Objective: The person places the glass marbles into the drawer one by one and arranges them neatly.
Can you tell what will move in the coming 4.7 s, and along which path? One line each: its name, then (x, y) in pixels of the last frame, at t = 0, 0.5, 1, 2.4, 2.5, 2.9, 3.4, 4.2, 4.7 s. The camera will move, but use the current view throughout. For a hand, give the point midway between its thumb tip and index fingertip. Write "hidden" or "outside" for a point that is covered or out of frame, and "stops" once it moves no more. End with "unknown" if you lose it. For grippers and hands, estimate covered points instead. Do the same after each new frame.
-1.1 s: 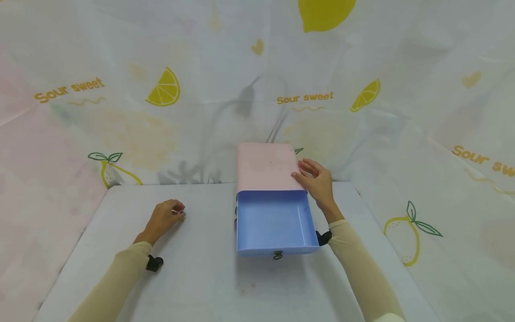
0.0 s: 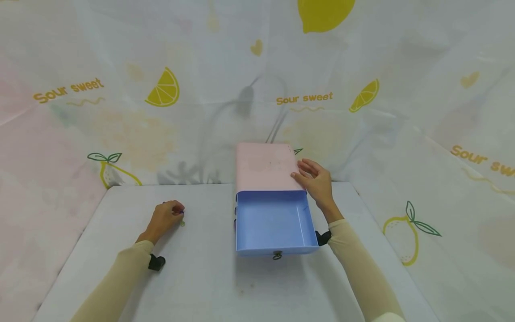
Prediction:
dark blue glass marble: (183, 211) (183, 210) (193, 203) (228, 196) (230, 197) (241, 204) (253, 217) (265, 235) (261, 236)
left hand: (177, 213) (178, 211) (188, 205) (222, 199) (225, 199) (236, 207) (248, 221) (262, 239) (260, 242)

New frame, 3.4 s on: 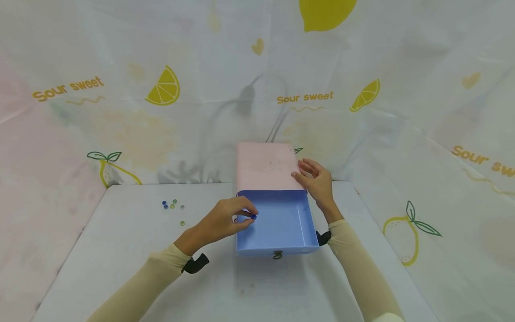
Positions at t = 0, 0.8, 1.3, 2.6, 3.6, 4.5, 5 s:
dark blue glass marble: (253, 216) (265, 235) (262, 236) hidden hidden hidden hidden
left hand: (249, 221) (262, 239) (261, 241) (259, 236) (198, 197) (178, 214) (181, 223)

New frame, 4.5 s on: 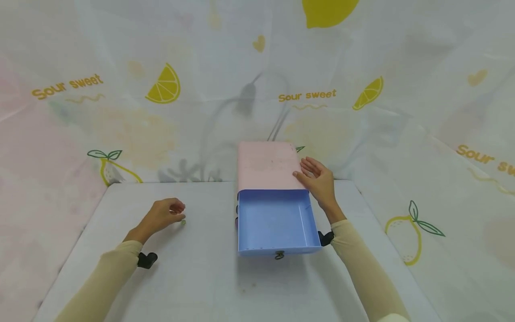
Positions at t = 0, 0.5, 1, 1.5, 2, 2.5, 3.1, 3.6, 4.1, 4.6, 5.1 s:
green glass marble: (183, 222) (185, 221) (186, 220) (188, 219) (195, 218) (205, 211) (220, 209) (230, 207) (249, 213) (265, 221) (275, 222)
left hand: (178, 213) (182, 222) (181, 222) (182, 221) (190, 219) (202, 212) (216, 210) (225, 208) (243, 217) (260, 224) (271, 226)

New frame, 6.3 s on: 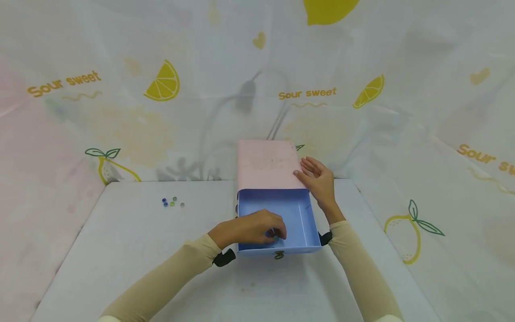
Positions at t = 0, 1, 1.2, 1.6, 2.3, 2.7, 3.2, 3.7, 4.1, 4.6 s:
left hand: (276, 241) (273, 235) (267, 228) (249, 210) (200, 193) (187, 197) (180, 205) stops

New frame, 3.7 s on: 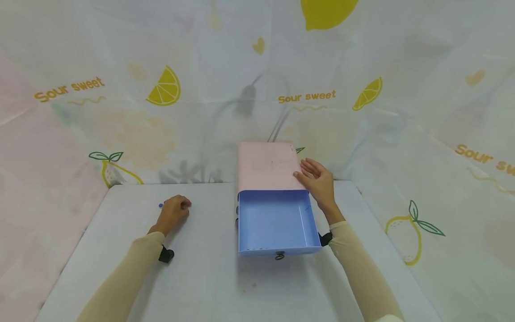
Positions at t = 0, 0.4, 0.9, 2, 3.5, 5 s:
clear glass marble: hidden hidden (189, 205) (203, 198) (234, 200) (272, 231)
left hand: (181, 208) (181, 207) (183, 206) (199, 197) (229, 199) (270, 234)

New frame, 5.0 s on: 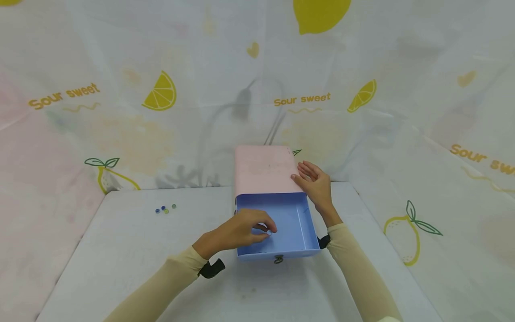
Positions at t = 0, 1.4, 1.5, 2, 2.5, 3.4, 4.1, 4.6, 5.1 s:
clear glass marble: (269, 233) (270, 244) (271, 245) hidden hidden hidden hidden hidden hidden
left hand: (267, 237) (271, 249) (271, 250) (271, 245) (272, 243) (236, 221) (190, 207) (165, 198) (149, 205)

